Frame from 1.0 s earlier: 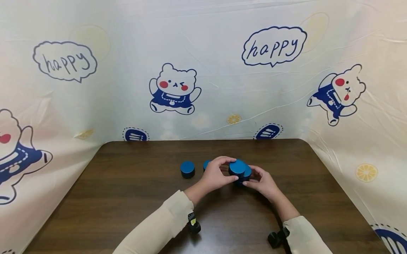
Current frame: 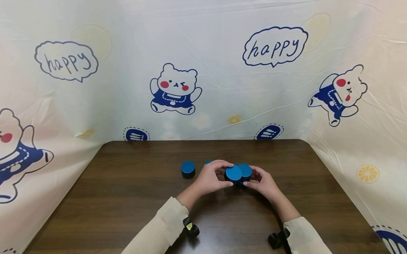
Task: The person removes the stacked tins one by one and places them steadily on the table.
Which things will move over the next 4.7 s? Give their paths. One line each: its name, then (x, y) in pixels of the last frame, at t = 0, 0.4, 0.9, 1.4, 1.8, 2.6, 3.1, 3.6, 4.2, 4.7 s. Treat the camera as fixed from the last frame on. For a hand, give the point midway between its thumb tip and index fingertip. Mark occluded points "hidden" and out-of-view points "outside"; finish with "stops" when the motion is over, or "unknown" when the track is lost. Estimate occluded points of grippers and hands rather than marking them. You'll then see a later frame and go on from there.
round blue tin: (233, 175) (227, 171) (221, 171) (213, 171) (206, 171) (194, 170) (187, 170) (180, 170) (171, 168) (168, 168)
left hand: (227, 175) (222, 171) (214, 171) (206, 172) (200, 172) (188, 172) (181, 172) (173, 171) (165, 169) (161, 169)

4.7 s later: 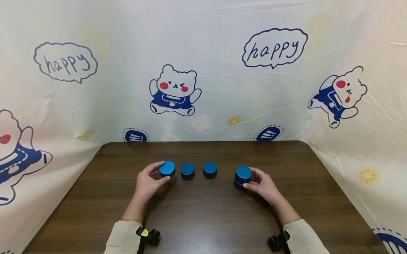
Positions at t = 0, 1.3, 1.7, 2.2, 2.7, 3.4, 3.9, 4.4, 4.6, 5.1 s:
left hand: (160, 170) (158, 171) (158, 170) (157, 169) (157, 167) (165, 166) (174, 166) (183, 167) (187, 167) (196, 169)

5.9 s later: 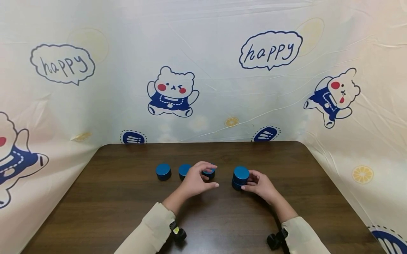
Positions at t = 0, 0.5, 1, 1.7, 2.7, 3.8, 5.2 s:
round blue tin: (241, 174) (241, 174) (241, 174) (241, 174) (240, 175) (231, 176) (222, 179)
left hand: (212, 176) (219, 175) (225, 174) (232, 174) (235, 175) (227, 176) (217, 179)

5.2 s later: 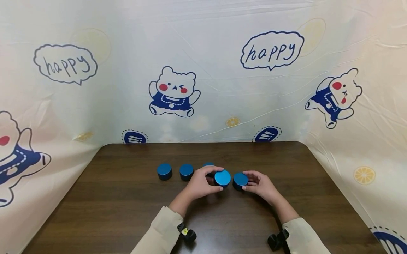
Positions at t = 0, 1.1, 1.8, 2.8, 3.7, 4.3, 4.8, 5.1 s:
round blue tin: (223, 179) (209, 175) (201, 175) (191, 174) (175, 174) (163, 176) (155, 177) (151, 177)
left hand: (218, 179) (204, 176) (196, 176) (186, 175) (170, 175) (157, 175) (150, 176) (145, 176)

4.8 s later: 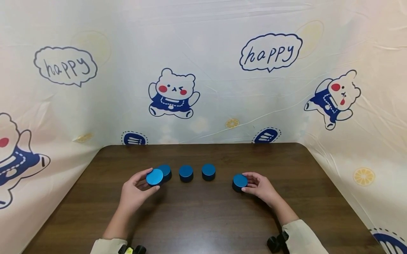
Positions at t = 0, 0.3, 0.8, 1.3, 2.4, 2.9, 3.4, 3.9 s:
round blue tin: (155, 179) (151, 178) (146, 178) (142, 177) (144, 173) stops
left hand: (149, 178) (145, 178) (140, 178) (135, 176) (138, 172) stops

